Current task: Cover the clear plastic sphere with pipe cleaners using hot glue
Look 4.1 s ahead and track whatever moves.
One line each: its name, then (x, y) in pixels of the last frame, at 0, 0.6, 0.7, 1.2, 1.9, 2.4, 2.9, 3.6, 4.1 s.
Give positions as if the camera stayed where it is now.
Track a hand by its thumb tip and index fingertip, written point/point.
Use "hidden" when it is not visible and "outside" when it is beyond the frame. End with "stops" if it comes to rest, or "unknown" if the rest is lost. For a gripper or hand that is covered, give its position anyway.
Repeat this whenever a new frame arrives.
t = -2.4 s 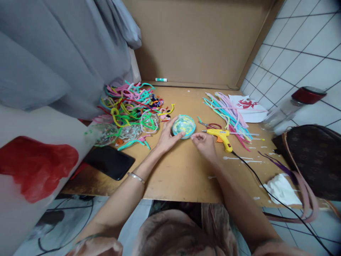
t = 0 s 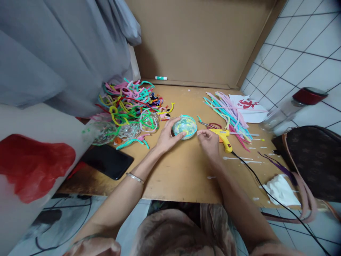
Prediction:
left hand: (185, 134)/(181, 119) (187, 136)/(184, 120) (187, 136)/(184, 120) (186, 135)/(183, 120) (178, 137)/(183, 119) (180, 132)/(178, 127) (183, 135)/(179, 138) (182, 136)/(177, 138) (178, 130)/(175, 127)
right hand: (197, 133)/(197, 135) (193, 134)/(200, 137) (193, 134)/(201, 137) (195, 133)/(199, 137) (196, 134)/(195, 122) (190, 133)/(196, 121) (190, 134)/(196, 122) (188, 135)/(195, 123) (191, 134)/(194, 121)

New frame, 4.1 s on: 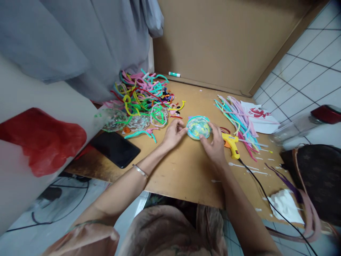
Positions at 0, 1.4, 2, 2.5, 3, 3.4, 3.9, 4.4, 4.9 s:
left hand: (188, 129)/(185, 125) (197, 134)/(192, 124) (190, 128)/(190, 121) (189, 126)/(189, 121) (190, 131)/(188, 123) (190, 132)/(186, 121) (195, 142)/(190, 121) (195, 140)/(192, 122) (198, 144)/(193, 119)
right hand: (201, 135)/(206, 122) (200, 134)/(205, 123) (202, 135)/(205, 123) (208, 132)/(206, 127) (207, 134)/(205, 131) (209, 134)/(204, 131) (200, 138)/(203, 128) (199, 139)/(204, 129) (203, 140)/(205, 129)

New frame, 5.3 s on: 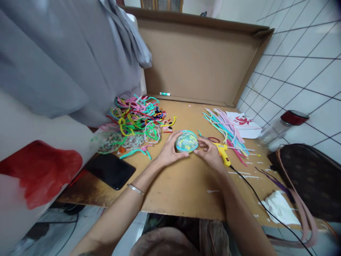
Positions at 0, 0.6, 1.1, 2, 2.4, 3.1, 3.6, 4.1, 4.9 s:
left hand: (190, 156)/(184, 133) (190, 156)/(183, 133) (190, 153)/(186, 135) (191, 151)/(185, 132) (194, 152)/(191, 134) (180, 143)/(185, 131) (182, 136)/(185, 129) (191, 125)/(191, 132) (189, 124)/(193, 132)
right hand: (194, 150)/(196, 140) (194, 149)/(196, 139) (195, 148)/(197, 139) (206, 141)/(206, 135) (191, 146)/(194, 134) (191, 148)/(196, 134) (189, 143)/(194, 131) (190, 145)/(196, 132) (190, 147)/(195, 134)

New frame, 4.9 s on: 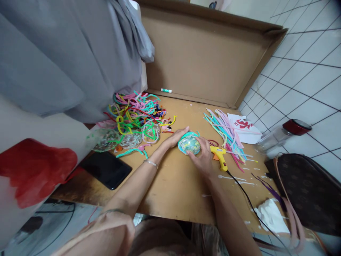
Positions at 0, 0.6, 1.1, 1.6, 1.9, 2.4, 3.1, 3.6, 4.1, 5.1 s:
left hand: (189, 127)/(192, 134) (181, 135)/(184, 139) (182, 138)/(183, 136) (181, 138)/(182, 136) (181, 138)/(182, 135) (181, 138)/(182, 134) (181, 138)/(182, 133) (181, 138)/(183, 134) (180, 137)/(183, 135) (186, 144)/(186, 134)
right hand: (188, 150)/(194, 138) (188, 151)/(194, 138) (188, 151)/(194, 138) (188, 151)/(194, 138) (188, 151)/(194, 137) (190, 150)/(196, 137) (192, 147)/(196, 138) (192, 149)/(195, 139) (193, 148)/(195, 139) (220, 157)/(225, 150)

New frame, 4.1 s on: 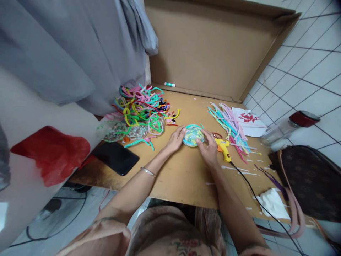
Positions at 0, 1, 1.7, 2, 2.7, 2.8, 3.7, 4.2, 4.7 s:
yellow hot glue gun: (223, 146) (222, 144) (222, 133) (218, 135) (217, 136) (218, 136) (229, 141) (219, 146) (221, 145)
left hand: (185, 129)/(187, 127) (191, 135)/(191, 126) (189, 133)/(189, 125) stops
right hand: (197, 139)/(200, 131) (224, 148)/(229, 142) (226, 145)/(226, 137) (220, 143)/(221, 137) (215, 145)/(215, 143) (215, 145)/(216, 143) (227, 152)/(224, 148) (216, 154)/(215, 152) unknown

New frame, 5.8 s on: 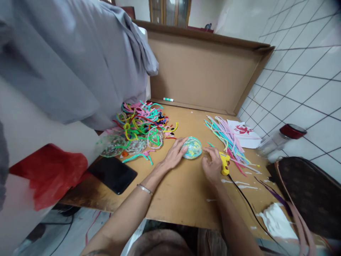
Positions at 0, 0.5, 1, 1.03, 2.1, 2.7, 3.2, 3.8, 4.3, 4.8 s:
left hand: (187, 148)/(189, 139) (193, 160)/(190, 138) (193, 161)/(190, 139) (193, 161)/(190, 139) (188, 162)/(190, 138) (187, 161)/(190, 139) (186, 162)/(191, 139) (183, 161)/(190, 139) stops
right hand: (206, 156)/(202, 151) (206, 157)/(204, 152) (218, 161)/(225, 157) (218, 162)/(224, 157) (219, 162)/(221, 156) (203, 154)/(202, 148) (201, 157)/(199, 149) stops

